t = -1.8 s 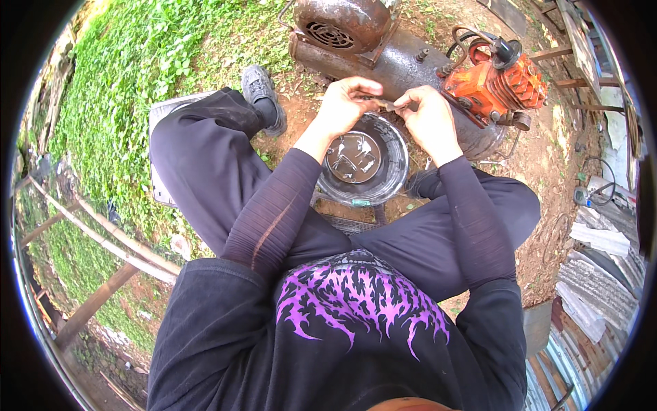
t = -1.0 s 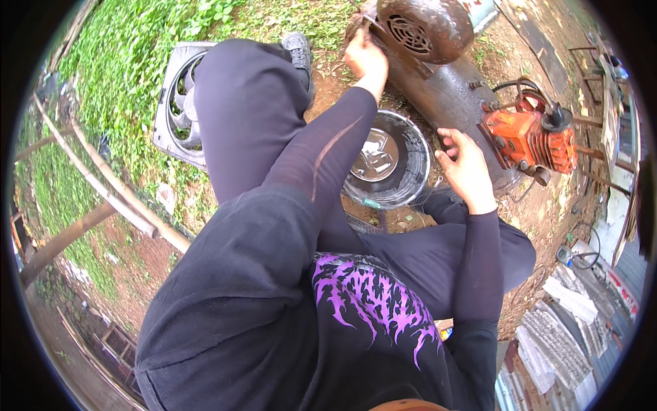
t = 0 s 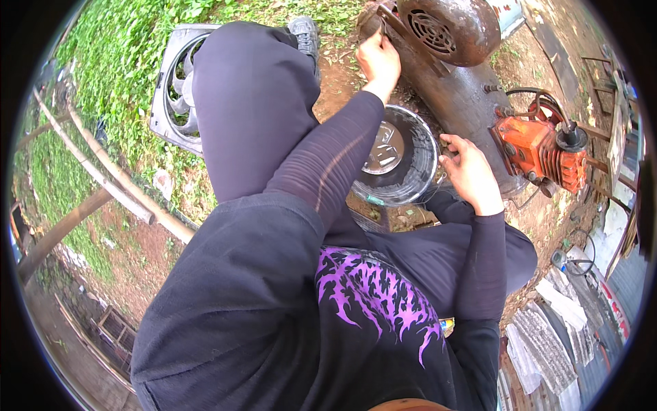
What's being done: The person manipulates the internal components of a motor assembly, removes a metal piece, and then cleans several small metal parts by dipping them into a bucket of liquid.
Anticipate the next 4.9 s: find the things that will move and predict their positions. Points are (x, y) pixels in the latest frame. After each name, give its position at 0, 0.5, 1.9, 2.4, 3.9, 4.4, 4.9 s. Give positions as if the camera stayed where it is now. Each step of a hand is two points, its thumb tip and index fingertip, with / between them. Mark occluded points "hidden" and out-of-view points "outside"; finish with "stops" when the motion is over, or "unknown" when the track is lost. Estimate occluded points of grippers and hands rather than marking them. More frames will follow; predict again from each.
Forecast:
small folded piece of sandpaper: (376, 31) (385, 54) hidden (381, 142) (418, 59) (402, 46) (387, 36)
left hand: (385, 39)/(385, 26) (392, 58)/(392, 52) (377, 148)/(376, 146) (393, 133)/(386, 136) (417, 67)/(417, 65) (412, 52)/(412, 51) (398, 33)/(398, 33)
right hand: (445, 160)/(447, 137) (439, 159)/(441, 136) (464, 176)/(471, 153) (461, 166)/(464, 141) (448, 162)/(450, 140) (449, 166)/(453, 143) (443, 163)/(448, 140)

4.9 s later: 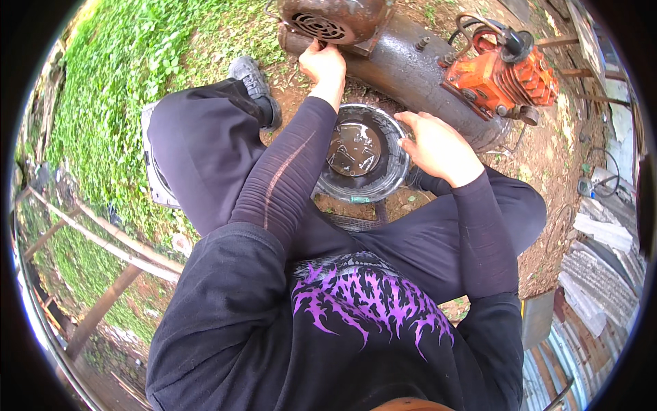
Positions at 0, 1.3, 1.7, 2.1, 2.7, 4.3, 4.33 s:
small folded piece of sandpaper: (319, 44) (366, 78) (360, 103) (354, 126) (347, 155) hidden hidden
left hand: (327, 38)/(328, 37) (370, 84)/(374, 87) (361, 145)/(356, 139) (356, 163)/(353, 157) (350, 140)/(346, 138) (362, 119)/(352, 109) (358, 115)/(347, 105)
right hand: (406, 141)/(403, 116) (407, 147)/(407, 124) (400, 145)/(406, 131) (401, 162)/(404, 149) (392, 147)/(390, 137) (569, 153)/(562, 154) (578, 167)/(572, 164)

